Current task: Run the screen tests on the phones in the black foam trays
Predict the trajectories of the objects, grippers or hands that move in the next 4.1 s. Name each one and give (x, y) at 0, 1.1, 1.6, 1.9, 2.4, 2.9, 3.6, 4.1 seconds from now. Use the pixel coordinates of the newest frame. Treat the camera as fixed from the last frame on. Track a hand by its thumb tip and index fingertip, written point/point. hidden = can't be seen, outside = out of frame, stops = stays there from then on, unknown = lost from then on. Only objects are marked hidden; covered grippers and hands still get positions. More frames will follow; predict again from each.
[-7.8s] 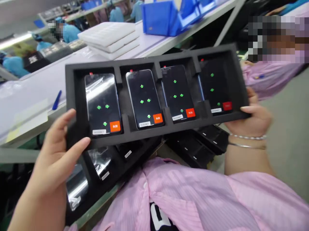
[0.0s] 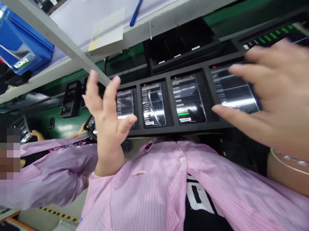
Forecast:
left hand: (144, 110)/(120, 76) (135, 116)/(117, 99) (129, 119)/(119, 108) (129, 119)/(113, 104) (165, 130)/(158, 113) (165, 128)/(157, 108) (141, 127)/(131, 111) (135, 127)/(131, 119)

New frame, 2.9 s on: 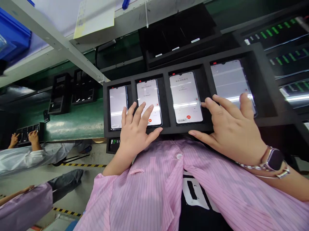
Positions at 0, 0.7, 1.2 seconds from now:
left hand: (161, 128)/(153, 107) (136, 128)/(125, 111) (130, 126)/(125, 118)
right hand: (190, 131)/(203, 99) (250, 117)/(253, 99) (246, 115)/(255, 99)

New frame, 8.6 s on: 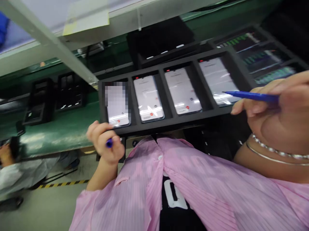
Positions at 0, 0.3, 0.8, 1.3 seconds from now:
blue ballpoint pen: (252, 96) (202, 142) (178, 139) (149, 127)
blue pen cap: (110, 143) (141, 127) (149, 130) hidden
left hand: (115, 136)/(116, 135) (140, 126)/(141, 125) (146, 131)/(147, 127) (148, 129)/(147, 119)
right hand: (269, 80)/(268, 100) (186, 140)/(175, 141) (155, 140)/(154, 146) (133, 128)/(146, 132)

